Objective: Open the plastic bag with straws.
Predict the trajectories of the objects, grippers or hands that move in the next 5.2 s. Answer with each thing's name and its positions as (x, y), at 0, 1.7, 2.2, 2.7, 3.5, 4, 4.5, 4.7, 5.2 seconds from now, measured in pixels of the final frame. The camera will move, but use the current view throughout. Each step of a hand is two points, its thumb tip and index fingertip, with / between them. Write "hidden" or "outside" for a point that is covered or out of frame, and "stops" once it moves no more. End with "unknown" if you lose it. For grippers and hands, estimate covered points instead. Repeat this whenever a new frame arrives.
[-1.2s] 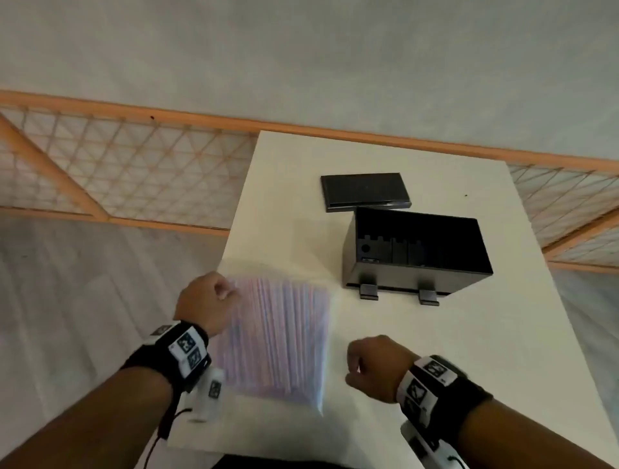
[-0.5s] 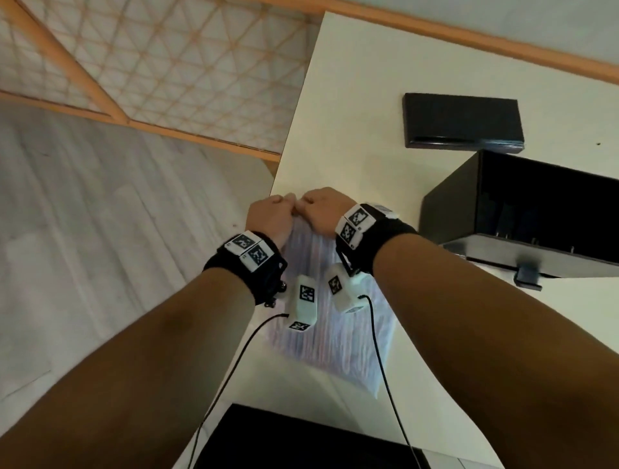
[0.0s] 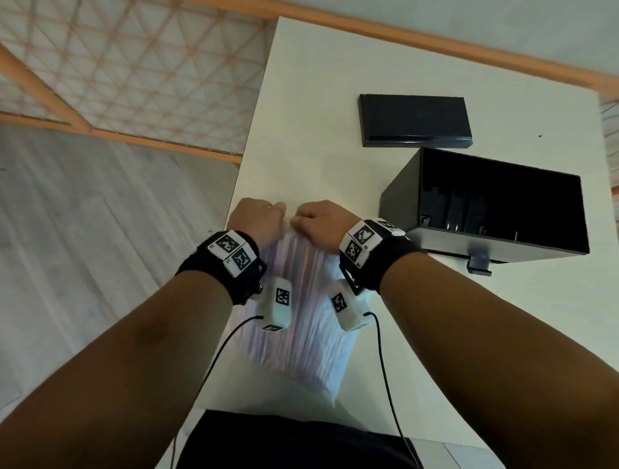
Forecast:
clear plastic bag: (302, 308) (368, 145) (484, 112) (476, 115) (522, 90) (514, 134) (523, 162) (548, 157) (610, 98)
bunch of pink and blue striped straws: (302, 309) (394, 139) (609, 99) (525, 140) (577, 78) (553, 134) (559, 162) (579, 175) (610, 167)
left hand: (278, 205)/(275, 221) (263, 59)/(317, 106) unknown
right hand: (294, 219)/(303, 232) (445, 100)/(472, 121) outside outside/(613, 52) (546, 149)/(569, 56) (526, 189)/(558, 100) (557, 203)/(585, 106) (617, 182)/outside outside

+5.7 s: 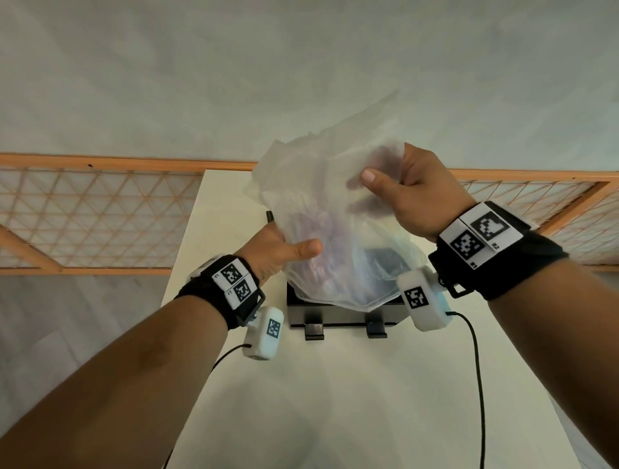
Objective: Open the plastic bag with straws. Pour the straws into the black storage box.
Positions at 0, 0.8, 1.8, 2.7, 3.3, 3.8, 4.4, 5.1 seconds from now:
clear plastic bag: (334, 208) (332, 115) (326, 178) (249, 285) (215, 291) stops
bunch of pink and blue striped straws: (324, 253) (319, 262) (319, 262) (319, 262) (319, 274) (317, 275) (336, 275) (305, 268)
left hand: (328, 248)/(323, 221) (231, 132)/(255, 141) (360, 209)/(346, 152) (240, 297)/(235, 292) (267, 330)/(248, 316) (302, 338)/(286, 322) (319, 293)/(320, 317) (317, 307)/(291, 312)
right hand: (362, 171)/(361, 177) (393, 75)/(388, 85) (323, 174)/(324, 216) (364, 316)/(370, 308) (361, 342)/(362, 333) (356, 343)/(363, 334) (347, 335)/(347, 326) (335, 314)/(344, 290)

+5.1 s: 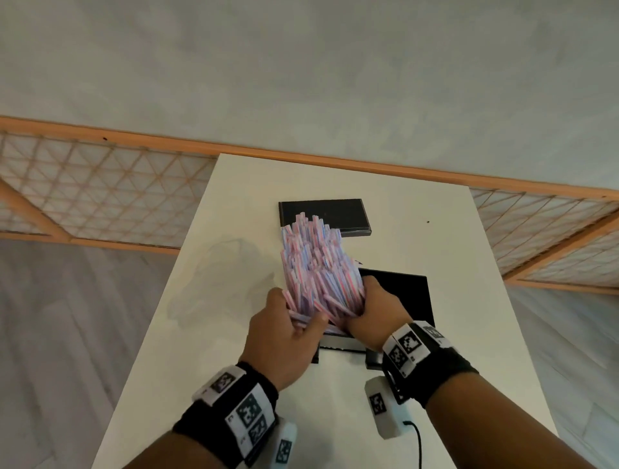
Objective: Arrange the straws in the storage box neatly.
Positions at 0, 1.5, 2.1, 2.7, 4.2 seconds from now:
bunch of pink and blue striped straws: (319, 273) (320, 282) (292, 283) (292, 273) (290, 272)
left hand: (324, 311)/(297, 312) (324, 314)/(286, 297) (295, 284)/(272, 274) (327, 283)/(283, 266) (341, 316)/(286, 277)
right hand: (341, 318)/(353, 293) (343, 325)/(348, 323) (319, 331)/(355, 342) (311, 352)/(318, 326) (322, 347)/(313, 316)

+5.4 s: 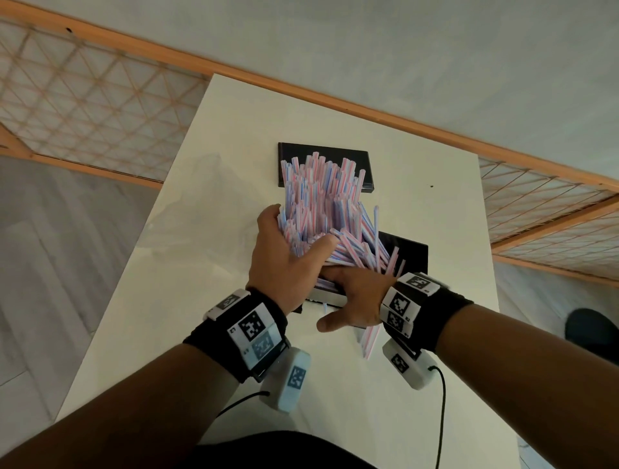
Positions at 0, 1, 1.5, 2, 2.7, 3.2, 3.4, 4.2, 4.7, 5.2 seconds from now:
left hand: (332, 236)/(298, 212) (327, 209)/(282, 172) (329, 213)/(282, 185) (332, 218)/(266, 174) (330, 248)/(301, 233) (294, 198)/(282, 173) (294, 195)/(269, 175) (324, 243)/(286, 240) (300, 220)/(283, 237) (293, 213)/(279, 239)
right hand: (312, 326)/(305, 278) (292, 291)/(314, 285) (293, 296)/(314, 292) (301, 295)/(336, 294) (297, 310)/(307, 290) (300, 305)/(336, 301) (301, 305)/(334, 299) (301, 309)/(304, 282) (308, 296)/(329, 277) (307, 293)/(331, 281)

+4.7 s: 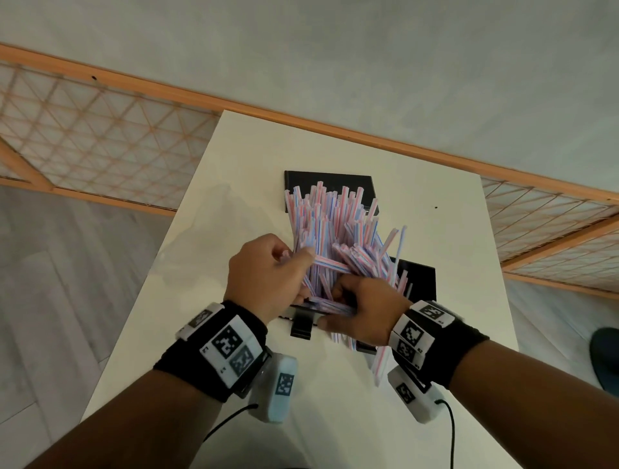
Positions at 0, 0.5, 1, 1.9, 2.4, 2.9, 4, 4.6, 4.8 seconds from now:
bunch of pink and blue striped straws: (339, 245) (339, 244) (338, 245) (336, 249) (337, 252) (333, 252) (336, 253) (328, 252) (327, 247)
left hand: (308, 247)/(291, 264) (301, 240)/(287, 266) (325, 266)/(298, 276) (269, 249)/(272, 260) (312, 255)/(275, 237) (309, 254)/(276, 234) (316, 243)/(290, 229) (312, 243)/(288, 233) (301, 236)/(284, 227)
right hand: (317, 321)/(338, 302) (316, 319)/(340, 306) (316, 320)/(346, 311) (316, 316)/(351, 321) (349, 318)/(374, 323) (368, 305)/(383, 269) (389, 312)/(411, 286) (356, 288)/(360, 290) (343, 295)/(343, 294)

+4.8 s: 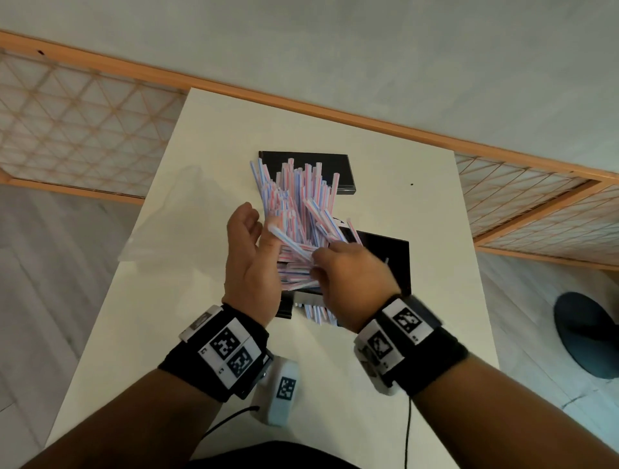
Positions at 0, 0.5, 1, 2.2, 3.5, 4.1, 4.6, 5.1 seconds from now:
left hand: (269, 213)/(256, 206) (310, 232)/(255, 203) (324, 266)/(269, 213) (294, 225)/(278, 221) (301, 231)/(283, 222) (304, 229)/(284, 218) (274, 216)/(248, 199) (301, 208)/(256, 189)
right hand: (318, 272)/(319, 271) (347, 271)/(344, 265) (382, 268)/(386, 270) (366, 280)/(354, 265) (299, 280)/(320, 275) (294, 281)/(301, 272) (299, 291)/(306, 268) (304, 288)/(322, 271)

